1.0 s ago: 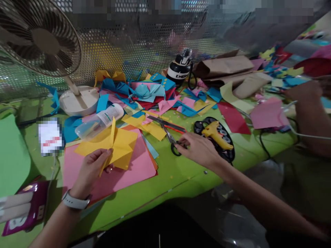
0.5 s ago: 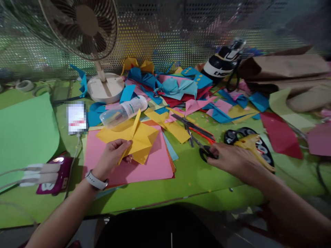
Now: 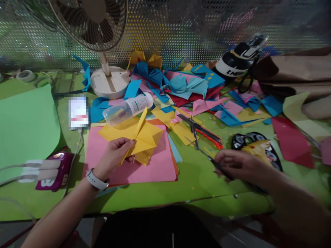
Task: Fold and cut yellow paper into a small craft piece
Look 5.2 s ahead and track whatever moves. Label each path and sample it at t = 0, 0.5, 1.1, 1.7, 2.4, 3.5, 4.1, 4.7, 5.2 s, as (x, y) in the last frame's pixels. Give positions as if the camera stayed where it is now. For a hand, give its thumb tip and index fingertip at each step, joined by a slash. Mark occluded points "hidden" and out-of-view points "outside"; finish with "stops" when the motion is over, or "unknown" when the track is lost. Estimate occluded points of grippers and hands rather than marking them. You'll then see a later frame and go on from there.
black-handled scissors: (215, 163) (175, 158) (175, 158) (175, 158) (174, 158) (174, 158) (174, 159) (173, 160) (172, 160)
left hand: (138, 141)/(135, 147) (137, 139)/(134, 146) (138, 140)/(134, 146) (138, 142)/(136, 148) (139, 143)/(137, 148) (140, 144)/(138, 150) (140, 144)/(138, 150) (142, 146)/(139, 153) (142, 148)/(139, 155)
right hand: (213, 172)/(217, 168) (174, 172)/(180, 164) (174, 172)/(180, 164) (173, 169)/(180, 164) (174, 167)/(180, 164) (173, 166)/(179, 164) (173, 166)/(180, 164) (171, 168)/(178, 165) (170, 168)/(178, 165)

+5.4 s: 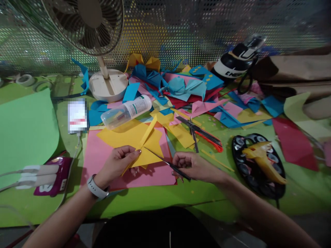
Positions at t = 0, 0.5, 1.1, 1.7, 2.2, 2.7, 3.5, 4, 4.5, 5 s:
folded yellow paper piece: (145, 148) (145, 148) (145, 148) (145, 148) (145, 149) (146, 148) (142, 145) (140, 149) (137, 154) (139, 155)
black-handled scissors: (170, 165) (170, 164) (169, 164) (169, 164) (170, 164) (170, 165) (185, 157) (192, 146) stops
left hand: (141, 152)/(137, 159) (141, 153)/(138, 159) (141, 153)/(138, 159) (142, 153)/(138, 159) (142, 153)/(139, 159) (142, 153)/(138, 160) (136, 148)/(134, 154) (135, 151)/(128, 158) (131, 152)/(130, 149) (130, 155)/(135, 151)
right hand: (168, 173)/(175, 169) (168, 173)/(175, 169) (168, 174)/(175, 169) (168, 173)/(175, 169) (169, 174)/(175, 170) (169, 174)/(174, 170) (184, 162)/(188, 161) (192, 143)/(189, 140) (150, 153)/(145, 154) (144, 155)/(142, 154)

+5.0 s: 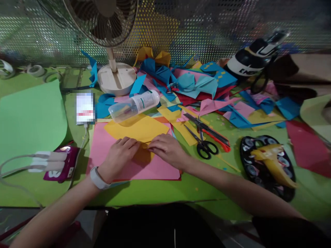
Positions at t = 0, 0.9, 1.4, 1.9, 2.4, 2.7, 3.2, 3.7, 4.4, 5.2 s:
left hand: (134, 148)/(139, 145) (134, 145)/(139, 142) (138, 155)/(141, 151) (140, 158)/(142, 153) (141, 161)/(140, 158) (143, 161)/(142, 155) (145, 163)/(144, 151) (143, 172)/(142, 154) (149, 176)/(144, 150) unknown
right hand: (149, 148)/(147, 148) (147, 145)/(145, 147) (146, 145)/(145, 146) (145, 144)/(145, 144) (151, 155)/(147, 146) (150, 164)/(146, 147) (150, 162)/(147, 144) stops

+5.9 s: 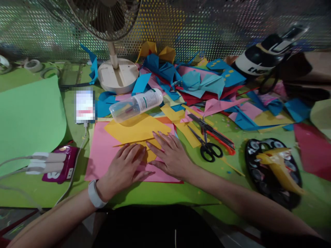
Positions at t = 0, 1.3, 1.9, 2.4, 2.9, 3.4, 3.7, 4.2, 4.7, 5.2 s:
folded yellow paper piece: (146, 148) (146, 148) (147, 149) (146, 150) (147, 148) (147, 149) (146, 151) (142, 151) stops
left hand: (151, 175)/(147, 151) (151, 173)/(145, 155) (153, 175)/(145, 150) (153, 176)/(145, 151) (150, 174)/(145, 156) (150, 149)/(139, 163) (146, 150)/(135, 164) (129, 146)/(135, 143) (125, 145)/(134, 143) (131, 157)/(137, 146)
right hand: (150, 162)/(147, 143) (153, 166)/(148, 147) (157, 159)/(157, 147) (145, 152)/(153, 153) (147, 152)/(160, 153) (146, 152)/(159, 155) (146, 152)/(159, 155) (145, 157)/(156, 157) (147, 158)/(142, 148) (146, 151)/(140, 147)

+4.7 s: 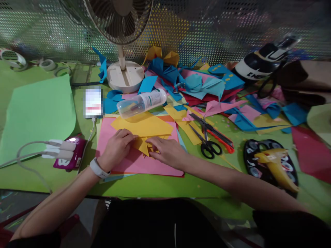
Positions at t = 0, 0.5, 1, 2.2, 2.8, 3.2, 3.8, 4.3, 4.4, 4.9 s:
left hand: (130, 139)/(138, 138) (135, 150)/(141, 140) (138, 155)/(148, 135) (143, 147)/(143, 148) (141, 145)/(141, 144) (140, 151)/(146, 147) (142, 157)/(145, 151) (145, 158)/(147, 149) (146, 159)/(146, 149) (147, 159)/(147, 148)
right hand: (150, 152)/(146, 143) (149, 145)/(144, 142) (150, 138)/(152, 144) (149, 147)/(148, 148) (151, 152)/(147, 146) (150, 150)/(148, 144) (150, 148)/(146, 140) (156, 152)/(152, 144) stops

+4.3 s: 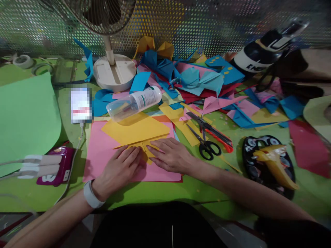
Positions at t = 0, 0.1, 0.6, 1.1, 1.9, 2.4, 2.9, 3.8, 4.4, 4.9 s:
left hand: (140, 164)/(142, 154) (142, 166)/(142, 154) (143, 166)/(143, 154) (142, 166)/(144, 151) (146, 170)/(141, 157) (145, 170)/(141, 158) (134, 169)/(130, 163) (137, 158)/(127, 174) (149, 170)/(143, 159) (154, 169)/(146, 149)
right hand: (152, 158)/(148, 149) (152, 158)/(149, 149) (152, 158)/(148, 149) (152, 158)/(149, 149) (149, 151)/(152, 152) (143, 154)/(152, 157) (143, 155)/(152, 156) (145, 154)/(153, 156) (151, 140)/(145, 135) (149, 139)/(146, 138)

